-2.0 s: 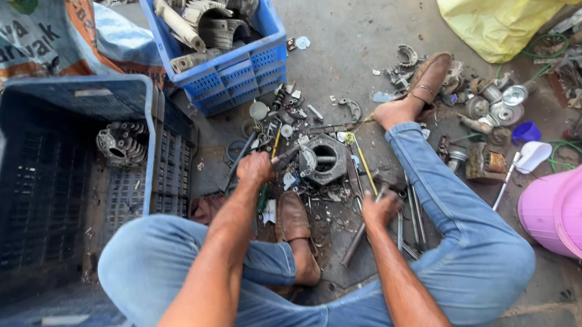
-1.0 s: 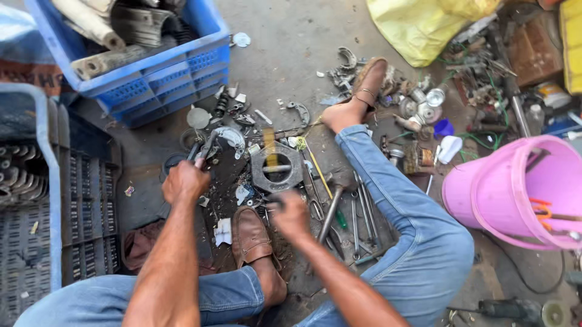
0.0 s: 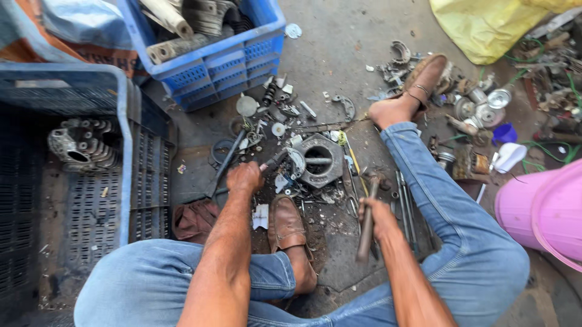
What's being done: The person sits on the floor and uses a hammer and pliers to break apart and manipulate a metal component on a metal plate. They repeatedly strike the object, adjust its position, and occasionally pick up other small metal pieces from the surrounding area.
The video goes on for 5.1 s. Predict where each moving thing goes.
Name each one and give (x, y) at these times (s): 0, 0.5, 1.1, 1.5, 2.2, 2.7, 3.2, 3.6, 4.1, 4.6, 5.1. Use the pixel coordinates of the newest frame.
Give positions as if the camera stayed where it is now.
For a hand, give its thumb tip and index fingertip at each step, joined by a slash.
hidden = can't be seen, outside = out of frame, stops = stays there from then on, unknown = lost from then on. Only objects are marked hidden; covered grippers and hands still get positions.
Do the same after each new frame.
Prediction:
hammer: (369, 211) (335, 196) (349, 176) (346, 186) (335, 178) (321, 189) (318, 194) (356, 175) (401, 142) (377, 148) (329, 166)
red-handled pliers: (271, 163) (269, 178) (269, 184) (271, 182) (269, 177) stops
large curved metal brake shoe: (296, 162) (291, 168) (293, 172) (293, 171) (294, 170) (293, 177) (287, 172) stops
left hand: (261, 179)/(253, 171) (267, 184)/(259, 187) (268, 189)/(262, 195) (268, 183)/(262, 187) (268, 180)/(260, 184) (268, 176)/(260, 180) (268, 176)/(262, 180) (267, 185)/(259, 189) (267, 180)/(259, 186) (267, 183)/(258, 187) (264, 180)/(256, 183)
right hand: (361, 200)/(359, 202) (326, 205)/(336, 206) (344, 188)/(346, 188) (343, 183)/(344, 195) (346, 203)/(349, 203) (333, 198)/(334, 197) (324, 193)/(328, 202) (340, 188)/(337, 191) (394, 176)/(375, 169) (381, 183)/(378, 173) (338, 179)/(338, 173)

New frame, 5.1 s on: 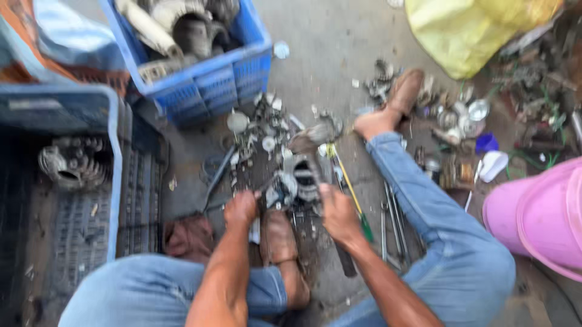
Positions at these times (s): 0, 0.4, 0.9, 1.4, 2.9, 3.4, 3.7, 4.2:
hammer: (321, 177) (310, 194) (325, 187) (396, 164) (326, 205) (311, 213) (350, 195) (343, 195)
right hand: (330, 189)/(330, 184) (307, 190)/(312, 193) (321, 196)/(322, 206) (370, 201)/(369, 192) (325, 209)/(328, 219) (313, 211)/(318, 218) (346, 214)/(341, 206) (346, 209)/(343, 214)

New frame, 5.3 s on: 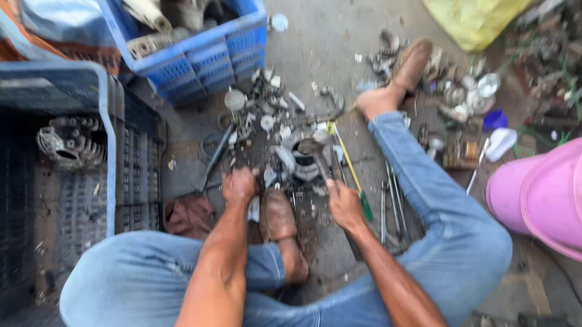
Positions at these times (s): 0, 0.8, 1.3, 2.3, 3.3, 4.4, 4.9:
hammer: (327, 177) (355, 145) (342, 168) (319, 181) (332, 180) (339, 148) (337, 170)
right hand: (330, 179)/(331, 194) (351, 172)/(342, 172) (339, 173)/(338, 187) (312, 181)/(322, 189) (328, 186)/(328, 186) (333, 167)/(329, 175) (332, 170)/(335, 182)

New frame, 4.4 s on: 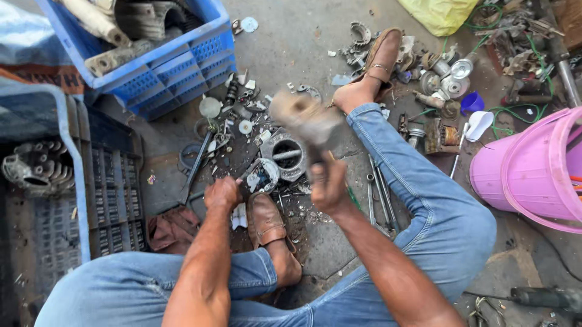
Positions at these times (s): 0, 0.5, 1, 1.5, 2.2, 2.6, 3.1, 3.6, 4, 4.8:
hammer: (315, 150) (319, 170) (309, 184) (332, 197) (348, 254) stops
red-handled pliers: (243, 178) (242, 174) (240, 165) (238, 131) (243, 141) (212, 135) (248, 163) (253, 146) (234, 142) (233, 154)
large curved metal brake shoe: (266, 174) (265, 171) (263, 161) (284, 127) (288, 129) (237, 102) (262, 122) (333, 103) hidden hidden
left hand: (240, 185)/(231, 189) (240, 180)/(230, 182) (236, 175)/(227, 176) (232, 138)/(226, 139) (244, 150)/(232, 148) (241, 154)/(225, 153) (267, 174)/(262, 171) (261, 157)/(269, 155) (248, 148)/(250, 155) (248, 162)/(255, 164)
right hand: (315, 168)/(313, 176) (317, 170)/(321, 180) (310, 183)/(317, 193) (325, 163)/(339, 167) (348, 148)/(344, 145) (307, 114)/(316, 104) (279, 167)/(286, 146) (355, 123)/(333, 128) (349, 155)/(351, 152) (297, 222)/(306, 216)

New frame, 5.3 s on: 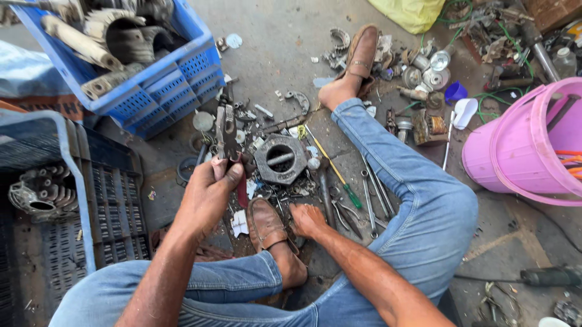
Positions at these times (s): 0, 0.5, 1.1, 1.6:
small curved silver metal fragment: hidden (297, 215) (295, 184) (301, 181)
right hand: (295, 223)/(296, 212) (302, 203)/(302, 197) (302, 184)/(301, 182) (307, 180)/(309, 176)

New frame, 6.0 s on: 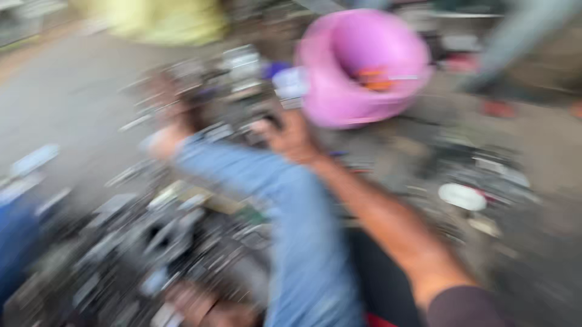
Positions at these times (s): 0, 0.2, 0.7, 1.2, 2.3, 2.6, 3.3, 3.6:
red-handled pliers: hidden outside outside outside outside outside (32, 308) (64, 304)
curved grey metal piece: hidden (142, 169) (142, 169) hidden (210, 232) (209, 231) (170, 246) (157, 253)
right hand: (258, 124)/(256, 113) (183, 146)/(180, 140) (190, 183)/(190, 174) (159, 168)/(153, 154) (215, 223)/(220, 214) (218, 224)/(221, 216) (186, 240)/(192, 227) (173, 244)/(178, 231)

